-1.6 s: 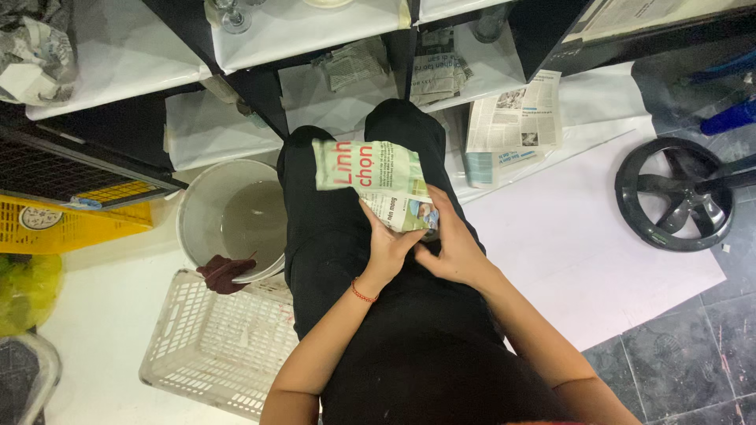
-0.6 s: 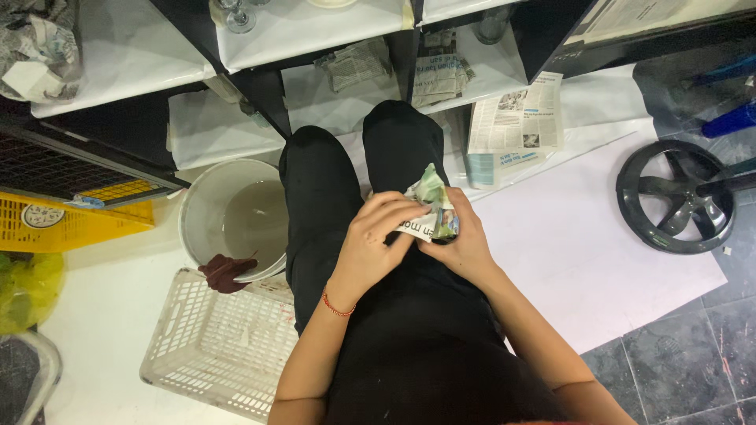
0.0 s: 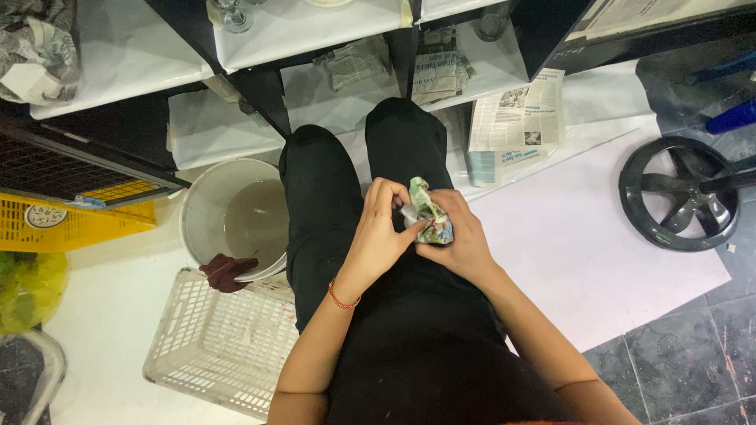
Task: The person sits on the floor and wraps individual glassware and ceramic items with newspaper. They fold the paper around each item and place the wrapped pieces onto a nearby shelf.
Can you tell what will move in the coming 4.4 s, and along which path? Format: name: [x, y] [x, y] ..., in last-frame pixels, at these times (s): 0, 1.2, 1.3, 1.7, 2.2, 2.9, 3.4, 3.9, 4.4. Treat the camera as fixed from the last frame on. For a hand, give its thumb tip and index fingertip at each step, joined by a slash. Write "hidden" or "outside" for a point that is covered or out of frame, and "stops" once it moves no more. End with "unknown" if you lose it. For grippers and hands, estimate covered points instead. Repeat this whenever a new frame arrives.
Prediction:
left hand: [428, 222]/[406, 200] [428, 226]/[425, 193] [424, 225]/[422, 190] [420, 221]/[422, 187] [424, 212]/[420, 184] [420, 211]/[414, 180] [413, 206]/[418, 182] [425, 210]/[420, 190] [407, 198]/[419, 187]
right hand: [417, 244]/[429, 194] [437, 221]/[425, 203] [433, 226]/[422, 206] [426, 239]/[427, 223] [427, 217]/[442, 192] [425, 210]/[424, 180] [429, 207]/[429, 180] [433, 208]/[426, 194] [443, 203]/[430, 188]

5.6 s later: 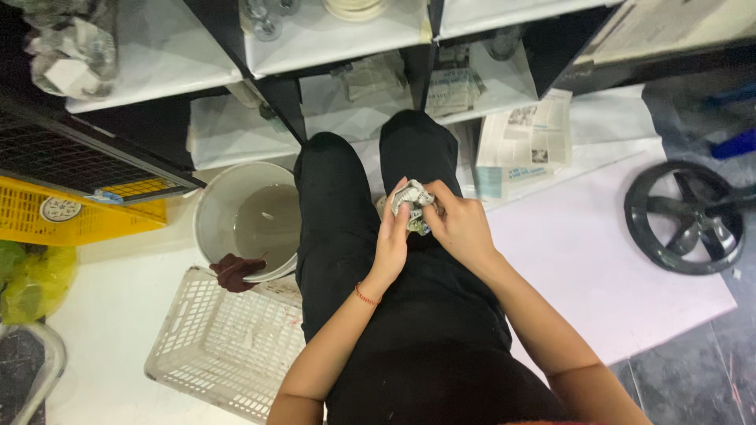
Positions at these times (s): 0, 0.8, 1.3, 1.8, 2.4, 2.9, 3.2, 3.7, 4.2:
item wrapped in green-printed newspaper: [415, 207] [362, 200] [345, 193] [320, 206] [312, 217] [310, 215] [312, 211] [263, 135] [275, 111]
left hand: [404, 208]/[407, 184] [364, 196]/[356, 176] [343, 199]/[333, 172] [322, 217]/[313, 182] [315, 221]/[306, 195] [311, 218]/[303, 194] [316, 213]/[308, 194] [258, 134]/[257, 133] [272, 112]/[270, 106]
right hand: [428, 205]/[426, 194] [368, 198]/[371, 182] [352, 190]/[356, 177] [326, 208]/[324, 190] [315, 218]/[314, 203] [316, 214]/[313, 201] [316, 208]/[316, 196] [290, 187]/[294, 165] [290, 176]/[292, 161]

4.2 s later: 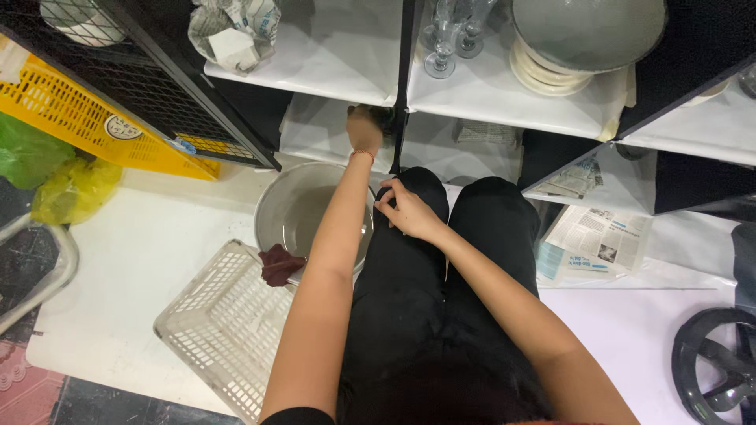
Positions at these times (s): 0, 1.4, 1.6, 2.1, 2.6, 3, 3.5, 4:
newspaper sheet with blue headline: [572, 177] [572, 177] [572, 177] [578, 180] [581, 178] [583, 178] [612, 227] [622, 359]
left hand: [372, 117]/[372, 111] [522, 212]/[520, 223] [543, 217]/[549, 222] [559, 232]/[563, 231] [546, 231]/[550, 230] [547, 229]/[550, 230] [603, 275]/[615, 231] [590, 305]/[605, 285]
right hand: [379, 205]/[383, 186] [576, 207]/[596, 199] [570, 197]/[586, 196] [573, 189]/[582, 191] [576, 182]/[573, 177] [565, 179]/[564, 169] [617, 261]/[624, 259] [665, 338]/[659, 332]

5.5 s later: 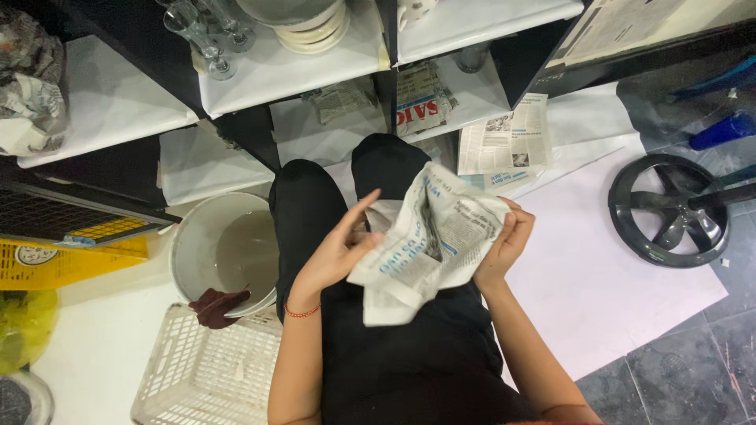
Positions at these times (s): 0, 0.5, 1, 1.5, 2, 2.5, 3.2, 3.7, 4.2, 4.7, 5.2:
newspaper sheet with blue headline: [428, 246] [432, 217] [419, 207] [393, 212] [361, 210] [350, 232] [361, 227] [363, 234] [360, 229] stops
tall clear drinking glass: [471, 59] [471, 59] [471, 59] [471, 59] [471, 59] [472, 61] [489, 86] [476, 159] [428, 205] [410, 197] [415, 223]
left hand: [378, 238]/[377, 198] [385, 229]/[379, 207] [368, 249]/[363, 205] [382, 243]/[361, 192] [447, 197]/[461, 158] [458, 189]/[446, 158] [463, 221]/[464, 202] [458, 301]/[468, 246] [468, 280]/[482, 253] [455, 293]/[467, 275] [430, 223]/[383, 180]
right hand: [509, 216]/[501, 213] [505, 220]/[502, 216] [521, 229]/[509, 233] [479, 244]/[455, 225] [458, 179]/[467, 168] [477, 62]/[487, 44] [486, 112]/[491, 110] [506, 179]/[517, 181] [444, 203]/[474, 193] [409, 182]/[450, 180] [416, 181]/[428, 182]

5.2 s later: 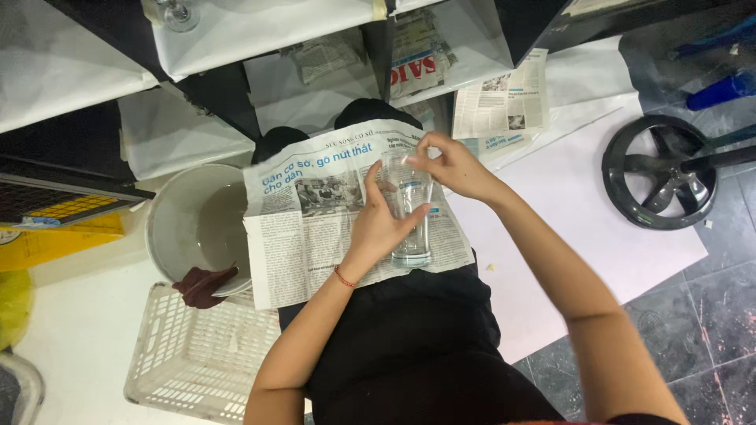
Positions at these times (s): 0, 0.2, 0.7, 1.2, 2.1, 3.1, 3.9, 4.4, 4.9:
newspaper sheet with blue headline: [351, 213] [354, 209] [360, 201] [356, 201] [375, 219] [366, 212] [376, 184] [382, 211] [369, 207]
tall clear drinking glass: [409, 209] [410, 202] [439, 209] [438, 202] [446, 197] hidden hidden hidden hidden
left hand: [426, 210]/[373, 162] [423, 205]/[370, 155] [449, 203]/[392, 159] [443, 198]/[391, 161] [411, 205]/[440, 141] [400, 197]/[410, 163] [388, 172]/[385, 126] [384, 180]/[382, 121] [383, 193]/[386, 145]
right hand: [410, 164]/[423, 164] [454, 154]/[463, 146] [466, 178]/[462, 178] [461, 190]/[452, 171] [428, 199]/[431, 142] [422, 210]/[431, 169] [433, 167]/[468, 155] [448, 206]/[456, 202] [420, 179]/[417, 137]

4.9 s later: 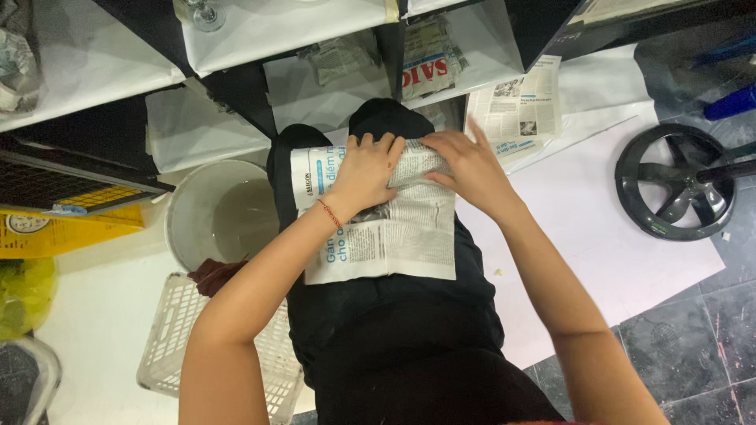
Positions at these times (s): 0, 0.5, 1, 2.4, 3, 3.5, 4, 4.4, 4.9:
newspaper sheet with blue headline: [376, 207] [374, 204] [370, 195] [372, 179] [401, 164] [399, 153] [460, 250] [437, 238] [415, 216]
left hand: [390, 193]/[395, 146] [386, 188]/[386, 142] [384, 198]/[401, 154] [410, 197]/[433, 181] [402, 204]/[404, 201] [415, 203]/[421, 194] [436, 290]/[439, 261] [440, 284]/[414, 244] [410, 212]/[387, 212]
right hand: [427, 181]/[424, 139] [433, 180]/[414, 136] [423, 201]/[418, 151] [420, 234]/[437, 193] [424, 226]/[455, 187] [427, 219]/[457, 173] [434, 230]/[440, 204] [427, 231]/[438, 208] [417, 226]/[444, 204]

